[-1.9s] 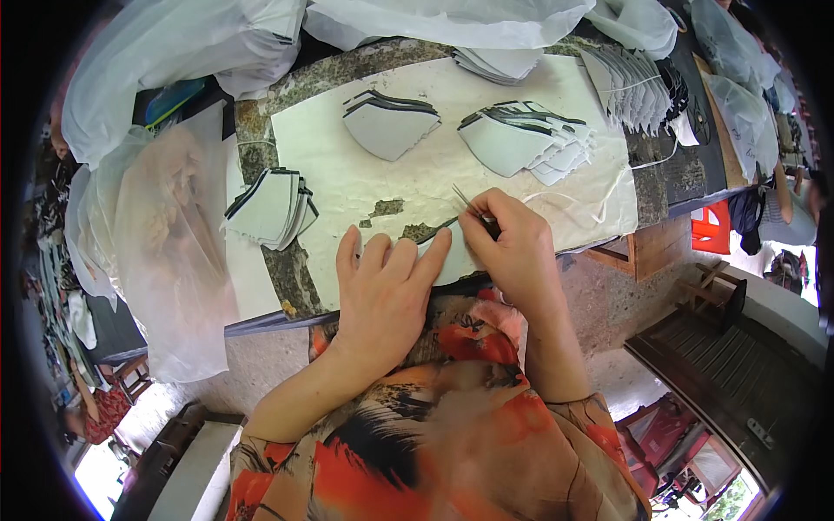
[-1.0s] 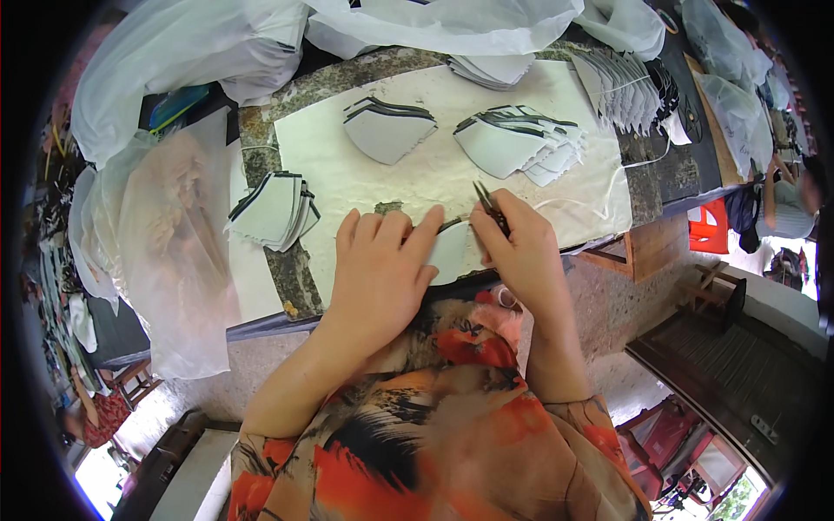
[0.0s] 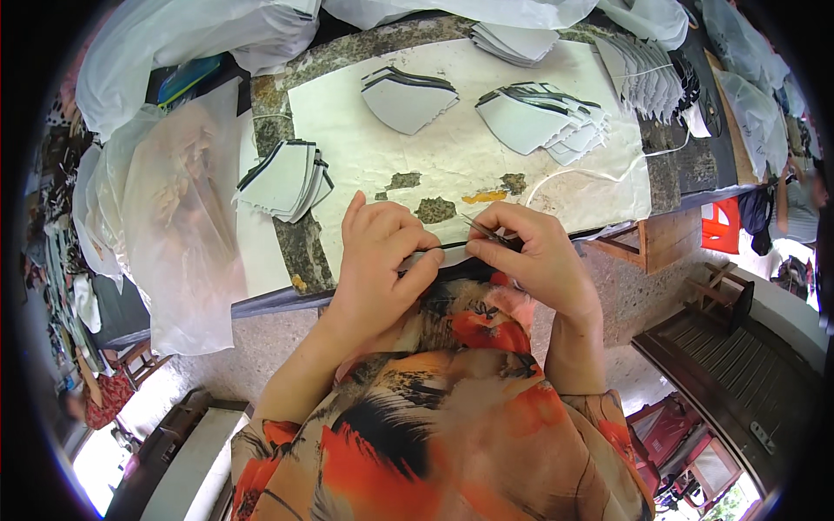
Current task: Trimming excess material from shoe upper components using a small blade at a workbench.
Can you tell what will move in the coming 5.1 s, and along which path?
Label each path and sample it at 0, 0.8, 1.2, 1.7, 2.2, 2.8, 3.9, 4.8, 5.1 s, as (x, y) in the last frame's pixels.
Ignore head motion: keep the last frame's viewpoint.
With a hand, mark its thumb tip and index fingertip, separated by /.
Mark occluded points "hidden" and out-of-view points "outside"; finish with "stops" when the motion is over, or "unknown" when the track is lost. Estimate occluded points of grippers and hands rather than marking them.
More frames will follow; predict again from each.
small black thread snips: (495, 236) (492, 233) (477, 236) (459, 240) (455, 229) (467, 218) (600, 175) hidden hidden
grey shoe panel with black edge: (447, 258) (437, 277) (406, 273) (403, 283) (420, 283) (434, 273) (513, 118) stops
grey shoe panel with black edge: (408, 106) (408, 106) (408, 106) (408, 106) (408, 106) (408, 106) (409, 110) (421, 215) (421, 215)
long thin white tape: (606, 178) (604, 173) (596, 168) (573, 177) (585, 172) (593, 167) (646, 142) (574, 191) (569, 193)
left hand: (434, 261)/(428, 242) (423, 256)/(425, 246) (423, 245)/(435, 235) (414, 256)/(427, 238) (425, 252)/(436, 230) (432, 246)/(444, 221) (393, 135)/(393, 83) (412, 256)/(418, 248) (410, 268)/(416, 273)
right hand: (475, 248)/(481, 235) (465, 254)/(472, 248) (486, 255)/(466, 239) (459, 248)/(453, 232) (468, 213)/(452, 242) (477, 198)/(454, 244) (576, 172)/(575, 157) (430, 313)/(408, 295) (433, 310)/(412, 295)

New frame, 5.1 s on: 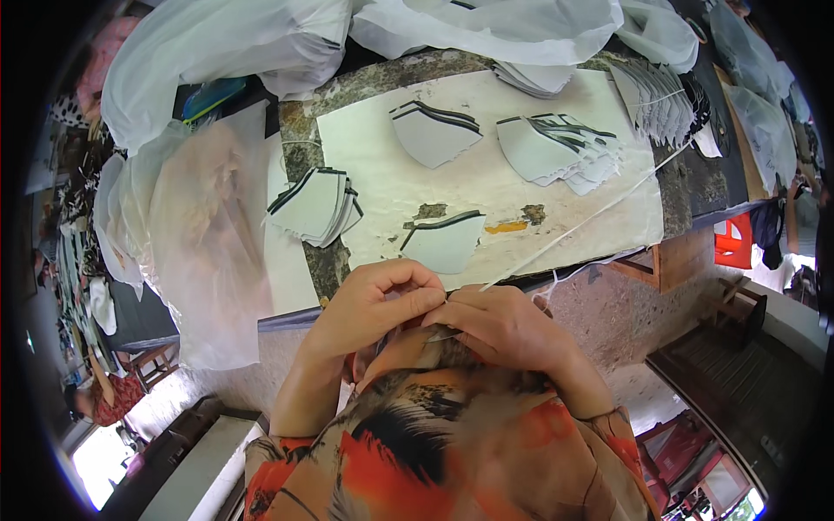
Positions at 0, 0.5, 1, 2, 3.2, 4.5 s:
small black thread snips: hidden hidden (455, 245) (442, 248) (464, 243) (508, 226)
grey shoe panel with black edge: (444, 244) (451, 249) (442, 268) (429, 270) (447, 269) (467, 260)
long thin white tape: (584, 223) (580, 225) (579, 200) (581, 197) (582, 196) (609, 178)
left hand: (435, 294)/(440, 298) (430, 294)/(434, 266) (436, 302)/(438, 269) (433, 296)/(435, 268) (434, 292)/(435, 250) (444, 285)/(453, 247)
right hand: (454, 333)/(435, 318) (452, 321)/(454, 314) (442, 250)/(448, 240) (435, 251)/(449, 242) (463, 246)/(474, 239) (492, 234)/(499, 217)

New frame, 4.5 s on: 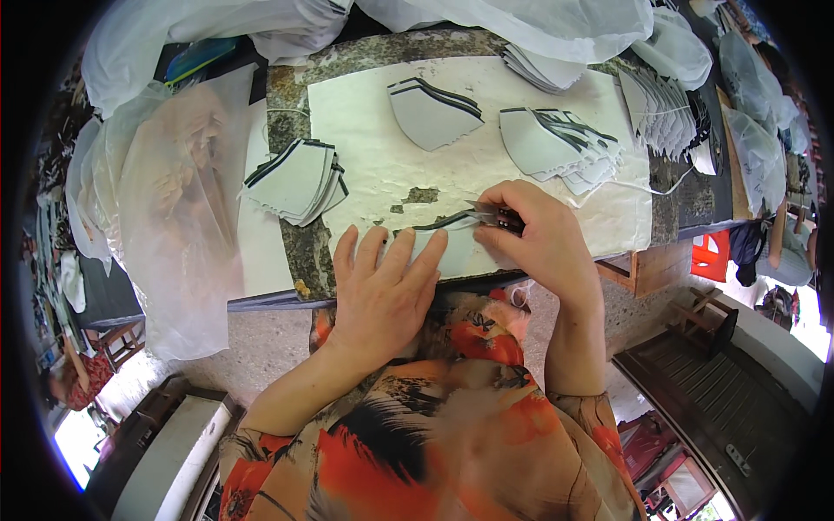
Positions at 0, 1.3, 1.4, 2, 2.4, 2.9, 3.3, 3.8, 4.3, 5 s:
small black thread snips: (500, 219) (498, 220) (498, 221) (500, 211) (497, 214) (511, 219) (512, 224) (512, 238) (510, 237) (476, 234)
grey shoe panel with black edge: (455, 250) (455, 249) (456, 249) (461, 249) (459, 249) (442, 256) (443, 263) (444, 281) (411, 292) (425, 289)
long thin white tape: (610, 182) (608, 184) (609, 184) (611, 184) (612, 183) (619, 188) (613, 193) (611, 190) (609, 194) (594, 195)
left hand: (427, 274)/(441, 236) (427, 275)/(438, 235) (428, 275)/(439, 235) (427, 272)/(449, 230) (427, 274)/(433, 222) (423, 277)/(414, 211) (422, 263)/(408, 198) (430, 265)/(432, 202) (439, 262)/(437, 262) (441, 251)/(453, 237)
right hand: (483, 225)/(492, 209) (485, 223)/(490, 209) (485, 223)/(490, 209) (488, 215)/(500, 206) (489, 215)/(503, 210) (481, 233)/(487, 236) (480, 239)/(486, 243) (479, 255)/(483, 257) (488, 247)/(481, 235) (476, 245)/(467, 227)

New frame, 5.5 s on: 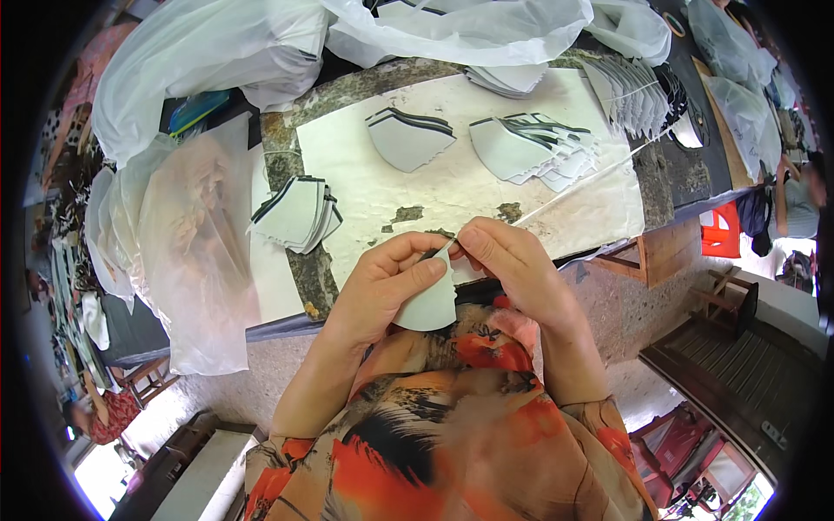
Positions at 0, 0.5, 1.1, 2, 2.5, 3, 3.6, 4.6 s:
small black thread snips: (473, 228) (486, 213) (573, 165) (456, 321) (445, 295) (453, 292) (483, 264) (460, 260)
grey shoe panel with black edge: (429, 297) (427, 290) (501, 152) (488, 144) stops
grey shoe panel with black edge: (409, 143) (409, 143) (415, 145) (426, 249) (419, 247) (424, 256) (439, 265) (434, 274)
long thin white tape: (573, 189) (562, 186) (636, 159) (566, 211) (574, 199) (583, 199) (590, 205) (580, 201)
left hand: (439, 262)/(450, 243) (442, 264)/(445, 225) (409, 175)/(406, 120) (413, 252)/(408, 227) (409, 288)/(406, 289) (398, 265)/(403, 235) (419, 292)/(423, 276) (420, 293)/(425, 274)
right hand: (465, 231)/(453, 251) (473, 227)/(467, 237) (544, 169)/(538, 169) (448, 323)/(428, 311) (431, 306)/(424, 289) (429, 304)/(429, 295) (453, 273)/(456, 264) (442, 259)/(451, 253)

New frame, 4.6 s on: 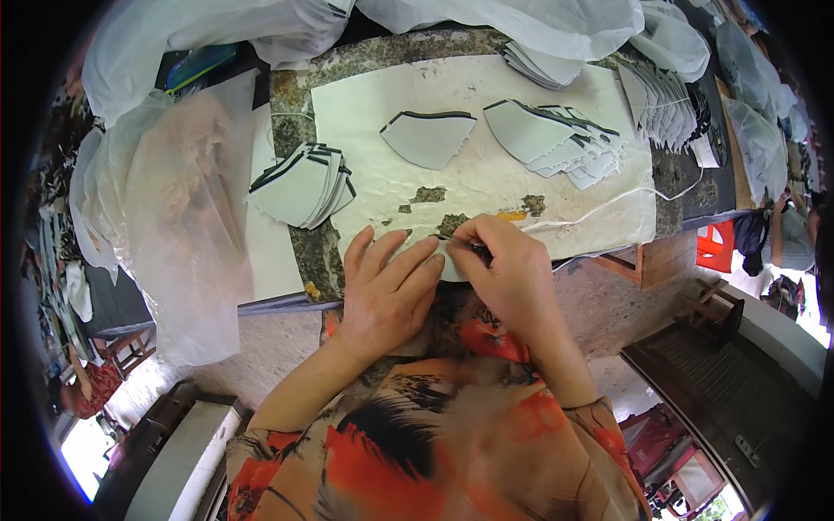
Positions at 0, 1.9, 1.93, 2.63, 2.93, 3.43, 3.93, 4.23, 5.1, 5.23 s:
small black thread snips: (477, 249) (515, 211) (518, 210) (531, 235) (529, 240) (526, 247) (523, 255) (587, 204) (462, 310) (460, 312)
grey shoe panel with black edge: (448, 260) (472, 249) (471, 249) (426, 293) (416, 295) (442, 295) (463, 282) (497, 217) (518, 168) (518, 168)
long thin white tape: (606, 204) (632, 190) (633, 191) (619, 197) (604, 196) (612, 199) (626, 191) (659, 178) (599, 212) (598, 213)
left hand: (429, 279)/(437, 260) (460, 280)/(456, 230) (460, 280)/(453, 230) (457, 261)/(447, 256) (445, 259)/(450, 255) (464, 255)/(469, 248) (485, 267)/(482, 201) (426, 197)/(430, 154) (453, 278)/(456, 260) (461, 283)/(463, 281)
right hand: (458, 246)/(468, 240) (502, 217)/(509, 210) (504, 217)/(510, 209) (511, 239)/(499, 229) (489, 258)/(479, 238) (496, 232)/(481, 250) (490, 263)/(494, 263) (549, 199)/(545, 206) (473, 311)/(459, 295) (469, 313)/(456, 298)

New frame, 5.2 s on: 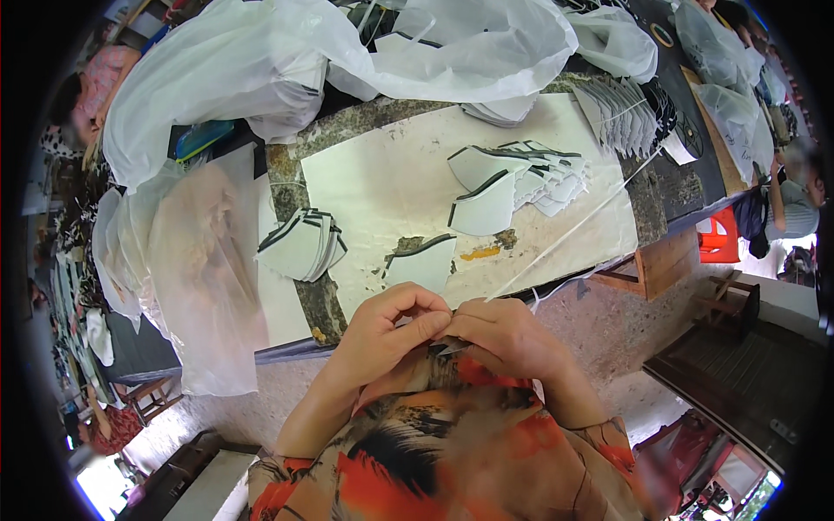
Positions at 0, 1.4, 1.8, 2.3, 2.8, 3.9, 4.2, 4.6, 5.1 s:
small black thread snips: (448, 344) (439, 283) (441, 285) (437, 282) (455, 280) (464, 271) (469, 260) (477, 253) (483, 248)
grey shoe panel with black edge: (422, 263) (409, 290) (409, 298) (411, 297) (420, 295) (432, 292) (437, 289) (446, 287) (452, 284)
long thin white tape: (566, 234) (556, 223) (554, 224) (555, 224) (555, 224) (566, 213) (568, 214) (575, 208) (580, 205)
left hand: (444, 317)/(447, 316) (426, 332)/(429, 301) (420, 333)/(427, 301) (422, 329)/(428, 297) (424, 329)/(424, 296) (423, 327)/(422, 277) (425, 326)/(428, 276) (425, 326)/(438, 272) (423, 322)/(448, 267)
right hand: (458, 344)/(442, 332) (427, 285)/(431, 277) (427, 285)/(435, 277) (427, 284)/(436, 275) (436, 278)/(447, 275) (447, 270)/(456, 265) (458, 261)/(466, 257) (464, 256)/(473, 252) (468, 250)/(478, 248)

